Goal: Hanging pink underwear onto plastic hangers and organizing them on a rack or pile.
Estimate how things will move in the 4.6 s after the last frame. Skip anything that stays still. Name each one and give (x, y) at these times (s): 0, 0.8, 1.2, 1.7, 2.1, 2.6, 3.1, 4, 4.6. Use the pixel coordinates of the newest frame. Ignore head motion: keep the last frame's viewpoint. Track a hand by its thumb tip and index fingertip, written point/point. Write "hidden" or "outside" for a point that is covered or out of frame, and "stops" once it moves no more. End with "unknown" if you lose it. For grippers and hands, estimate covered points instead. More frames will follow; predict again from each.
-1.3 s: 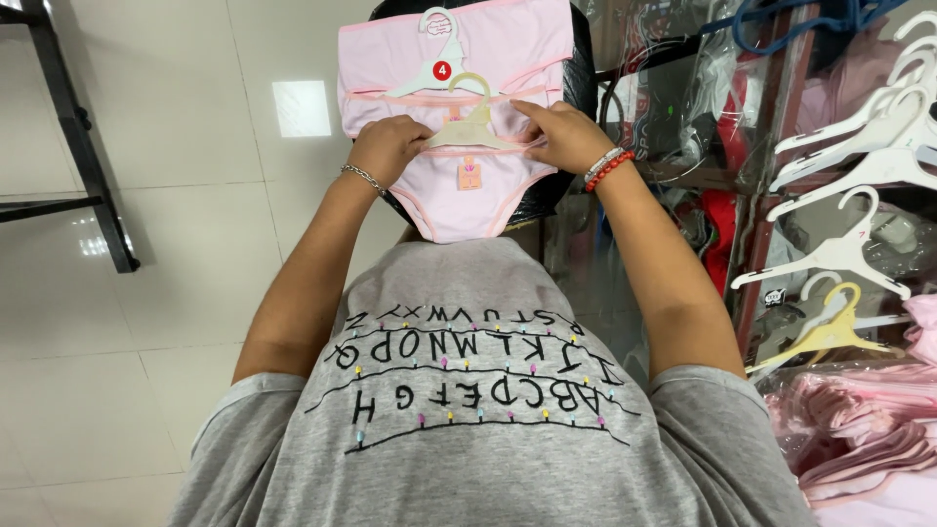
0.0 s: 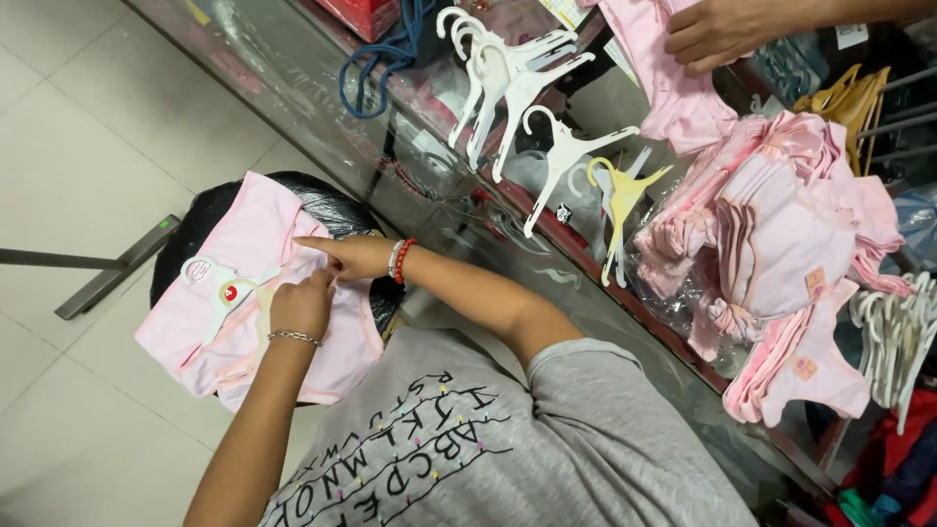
right hand: (338, 283)/(294, 241) (339, 283)/(304, 238) (340, 280)/(313, 241) (337, 283)/(310, 240) (334, 277)/(310, 238) (335, 277)/(315, 242) (340, 279)/(324, 227) stops

